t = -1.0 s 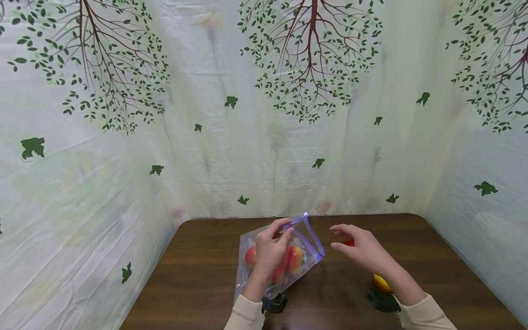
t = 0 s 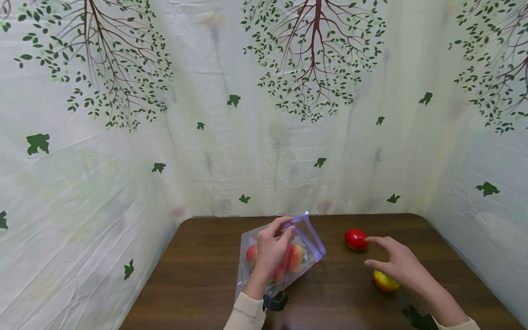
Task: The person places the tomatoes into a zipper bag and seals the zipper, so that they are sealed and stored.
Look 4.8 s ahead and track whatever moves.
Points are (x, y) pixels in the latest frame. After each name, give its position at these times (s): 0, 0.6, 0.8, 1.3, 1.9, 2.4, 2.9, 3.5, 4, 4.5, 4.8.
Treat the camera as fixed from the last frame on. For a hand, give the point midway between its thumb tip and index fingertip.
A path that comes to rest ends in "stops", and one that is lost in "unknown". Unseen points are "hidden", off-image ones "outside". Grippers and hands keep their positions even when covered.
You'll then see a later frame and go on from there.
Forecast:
yellow-red tomato with green stem: (386, 279) (386, 279) (386, 275) (386, 274) (386, 272) (384, 267) (379, 259) (370, 249) (359, 243) (347, 240) (339, 238)
right hand: (356, 250) (368, 265) (370, 268) (370, 271) (370, 268) (368, 263) (364, 255) (354, 244) (344, 238) (332, 234) (325, 232)

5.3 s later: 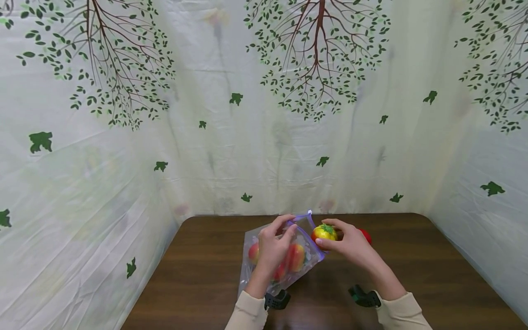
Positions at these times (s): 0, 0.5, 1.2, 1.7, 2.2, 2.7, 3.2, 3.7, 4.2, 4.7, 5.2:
yellow-red tomato with green stem: (325, 237) (314, 237) (293, 243) (285, 253) (298, 254) stops
left hand: (288, 223) (287, 222) (286, 221) (283, 219) stops
right hand: (312, 230) (302, 230) (289, 228) (290, 235) (306, 226) (329, 224) (347, 224) (350, 228) (351, 232) (348, 236) (348, 237)

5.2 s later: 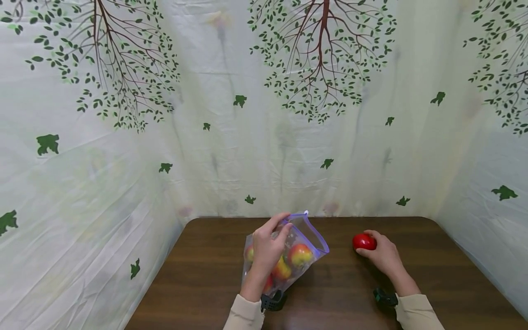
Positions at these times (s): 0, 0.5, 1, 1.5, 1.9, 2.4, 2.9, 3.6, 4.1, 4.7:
glossy red tomato: (365, 243) (367, 241) (367, 238) (365, 235) (363, 231) (356, 228) (346, 228) (324, 240) hidden hidden
right hand: (353, 241) (355, 239) (356, 236) (353, 233) (351, 228) (344, 224) (333, 227) (314, 235) (303, 237) (317, 232)

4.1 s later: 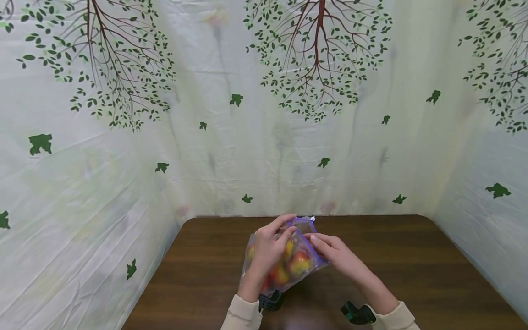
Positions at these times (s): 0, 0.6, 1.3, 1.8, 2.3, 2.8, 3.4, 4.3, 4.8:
clear zipper bag with purple seal: (284, 258) (284, 259) (288, 262) (287, 264) (287, 266) (287, 267) (288, 269) (286, 265) (287, 261)
yellow-red tomato with green stem: (300, 263) (298, 265) (304, 269) (305, 274) (308, 279) (299, 275) (289, 271) (289, 268) (289, 262)
left hand: (287, 223) (288, 223) (297, 227) (308, 238) (312, 248) (320, 267) (333, 288) (322, 293) (318, 297)
right hand: (300, 236) (313, 231) (313, 220) (312, 221) (308, 221) (307, 220) (310, 223) (313, 223) (318, 221)

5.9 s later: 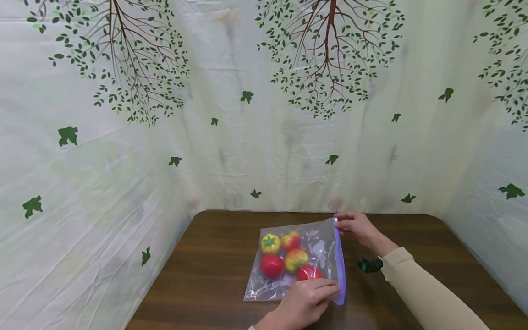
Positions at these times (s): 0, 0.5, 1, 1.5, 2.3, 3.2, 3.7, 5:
clear zipper bag with purple seal: (296, 260) (296, 261) (296, 261) (299, 262) (301, 263) (303, 266) (300, 267) (294, 272)
glossy red tomato: (309, 276) (309, 278) (309, 278) (309, 278) (309, 278) (308, 285) (305, 287) (298, 292)
left hand: (328, 294) (325, 295) (326, 292) (317, 238) (316, 214) (320, 221) (318, 220) (313, 223)
right hand: (326, 220) (327, 220) (327, 222) (330, 224) (328, 223) (325, 221) (321, 219) (317, 228)

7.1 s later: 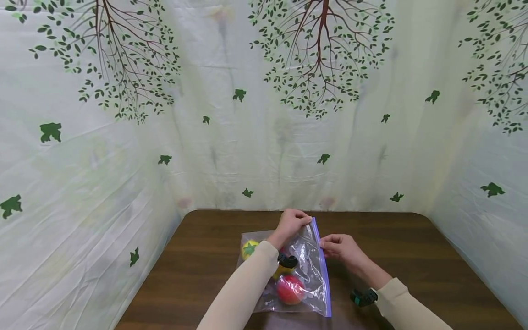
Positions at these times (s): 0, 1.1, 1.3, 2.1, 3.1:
right hand: (311, 243) (315, 252) (315, 255) (316, 266) (316, 277)

